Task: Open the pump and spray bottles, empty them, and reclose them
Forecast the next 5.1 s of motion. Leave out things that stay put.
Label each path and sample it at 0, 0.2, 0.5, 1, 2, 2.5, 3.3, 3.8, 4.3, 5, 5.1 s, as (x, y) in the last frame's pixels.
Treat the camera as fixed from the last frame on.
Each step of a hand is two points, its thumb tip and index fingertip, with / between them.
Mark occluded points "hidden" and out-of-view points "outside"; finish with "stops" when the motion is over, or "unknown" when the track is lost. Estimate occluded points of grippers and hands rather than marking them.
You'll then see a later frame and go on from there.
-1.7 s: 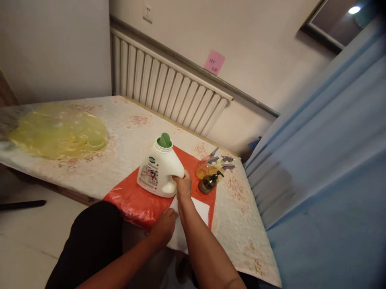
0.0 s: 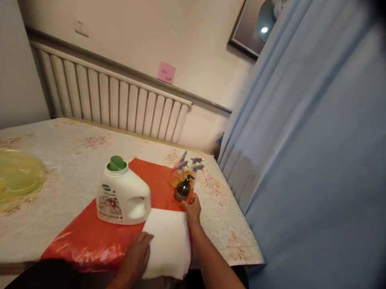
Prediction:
dark green bottle: (183, 190) (184, 189) (184, 189) (184, 190) (167, 220) (162, 237) (152, 252) (150, 253) (148, 256) stops
black pump head: (189, 178) (189, 178) (189, 178) (189, 178) (171, 191) (164, 198) (148, 213) (146, 216) (144, 218) stops
left hand: (148, 245)/(154, 237) (148, 245)/(154, 237) (148, 245)/(154, 238) (148, 244)/(153, 238) (155, 221)/(166, 215) (145, 218)/(148, 204) (152, 227)/(155, 205) (148, 227)/(151, 207) (145, 231)/(149, 209) (147, 235)/(150, 215) (148, 234)/(151, 218)

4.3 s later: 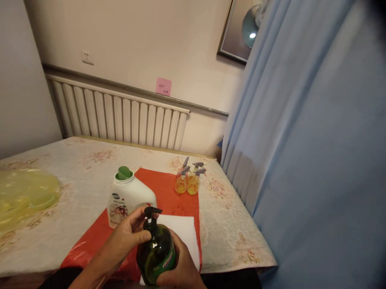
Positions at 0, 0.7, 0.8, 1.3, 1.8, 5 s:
dark green bottle: (156, 254) (157, 255) (157, 255) (160, 254) (160, 254) (142, 170)
black pump head: (150, 219) (151, 219) (152, 219) (140, 206) (133, 203) (82, 250)
left hand: (152, 232)/(155, 211) (154, 234)/(156, 217) (155, 233)/(157, 219) (146, 211)/(145, 201) (137, 203)/(138, 195) (80, 255)/(84, 238)
right hand: outside/(159, 230) outside/(158, 231) outside/(158, 231) (158, 288)/(162, 229) (157, 287)/(162, 229) (148, 183)/(140, 161)

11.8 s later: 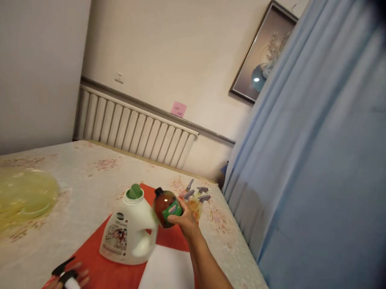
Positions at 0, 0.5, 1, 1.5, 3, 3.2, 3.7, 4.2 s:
dark green bottle: (168, 209) (174, 255) (182, 278) (178, 280) (176, 285) (177, 285) (177, 286) (176, 288)
black pump head: hidden (121, 224) (149, 218) (166, 239) (165, 239) (166, 240) (165, 242) (165, 245)
right hand: (167, 220)/(171, 197) (180, 270)/(179, 235) outside/(183, 250) outside/(179, 252) outside/(178, 256) outside/(180, 255) outside/(179, 256) outside/(178, 259)

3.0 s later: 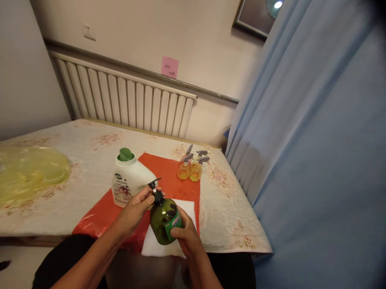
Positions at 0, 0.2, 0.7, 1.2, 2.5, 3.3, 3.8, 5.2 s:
dark green bottle: (166, 221) (167, 221) (167, 222) (167, 223) (166, 224) (167, 226) (167, 227) (172, 214)
black pump head: (156, 191) (157, 191) (156, 193) (156, 195) (159, 195) (159, 196) (160, 196) (170, 185)
left hand: (157, 193)/(161, 187) (157, 194)/(161, 187) (159, 196)/(158, 190) (160, 198)/(156, 193) (160, 196)/(163, 189) (162, 199)/(164, 191) (163, 199)/(164, 192) (168, 221)/(166, 201)
right hand: (170, 234)/(170, 202) (172, 235)/(171, 202) (172, 237)/(171, 203) (170, 238)/(170, 205) (174, 234)/(169, 206) (174, 234)/(169, 207) (176, 235)/(169, 208) (179, 222)/(176, 201)

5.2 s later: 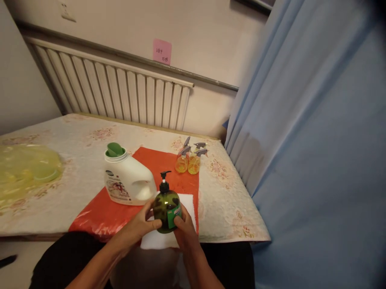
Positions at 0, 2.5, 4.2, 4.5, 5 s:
dark green bottle: (167, 211) (141, 149) stops
black pump head: (164, 181) (142, 138) stops
yellow spray bottle: (182, 164) (182, 164) (176, 163) (179, 170) (173, 198)
right hand: (174, 219)/(171, 197) (145, 160)/(153, 149) (172, 164)/(180, 159) (174, 173)/(184, 165) (167, 205)/(175, 188)

